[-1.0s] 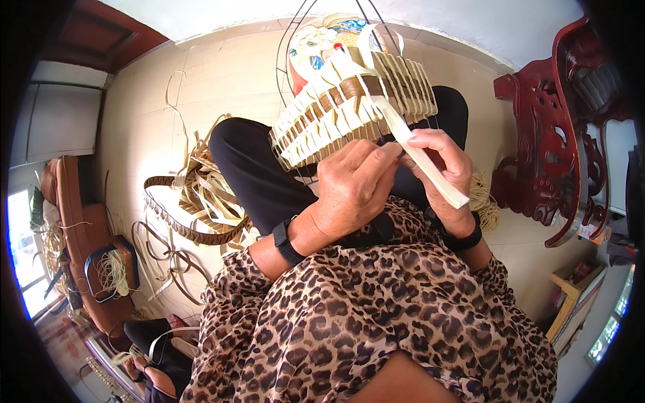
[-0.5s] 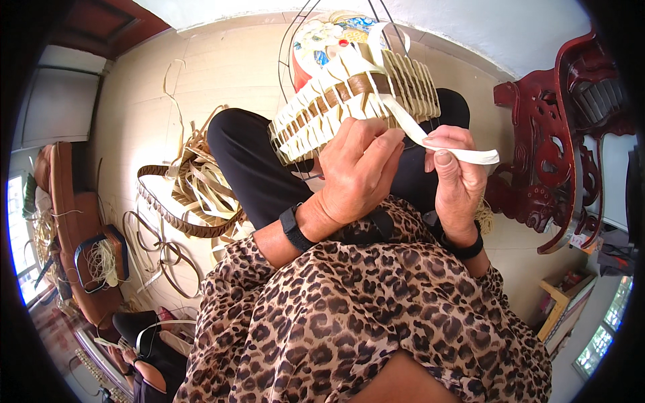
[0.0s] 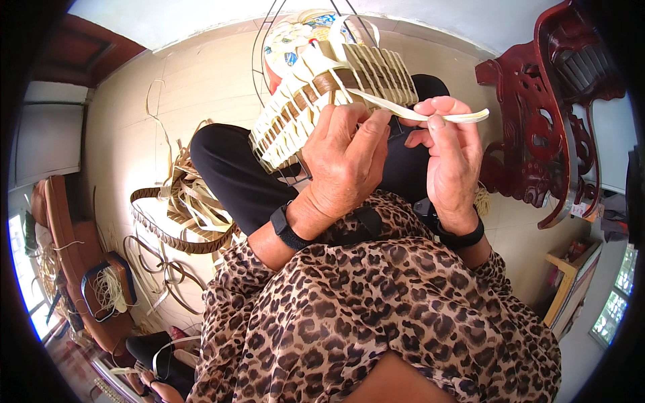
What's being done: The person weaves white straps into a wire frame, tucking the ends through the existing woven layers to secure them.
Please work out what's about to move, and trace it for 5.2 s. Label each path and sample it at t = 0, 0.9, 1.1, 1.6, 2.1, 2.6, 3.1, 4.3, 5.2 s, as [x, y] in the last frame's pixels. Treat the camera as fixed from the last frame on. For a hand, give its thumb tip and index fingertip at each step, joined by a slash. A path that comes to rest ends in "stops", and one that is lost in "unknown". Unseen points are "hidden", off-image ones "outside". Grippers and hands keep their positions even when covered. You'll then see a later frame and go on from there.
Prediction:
wire basket frame with woven straps: [331, 96] [333, 99] [334, 99] [334, 96] [331, 98] [336, 98] [329, 104] [334, 108] [328, 119]
long white strap: [423, 116] [444, 142] [454, 123] [548, 160] [521, 126] [534, 178] [551, 153] [369, 70] [430, 126]
left hand: [382, 119]/[391, 105] [404, 162]/[417, 148] [400, 159]/[418, 139] [431, 206]/[451, 189] [405, 167]/[421, 142] [434, 243]/[442, 240] [446, 248]/[463, 225] [372, 101]/[337, 48] [397, 99]/[358, 49]
right hand: [441, 110]/[435, 94] [392, 142]/[396, 116] [400, 152]/[403, 136] [477, 176]/[452, 155] [463, 210]/[461, 224] [502, 149]/[479, 151] [442, 205]/[447, 219] [393, 91]/[383, 51] [386, 55]/[377, 49]

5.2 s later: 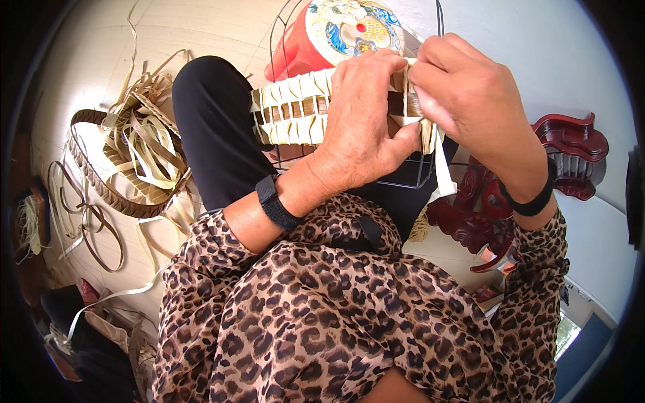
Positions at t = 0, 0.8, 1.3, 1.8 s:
wire basket frame with woven straps: [348, 109] [362, 108] stops
left hand: [412, 118]/[410, 58] [387, 64]/[387, 54] [393, 74]/[389, 66] [414, 85]/[420, 74]

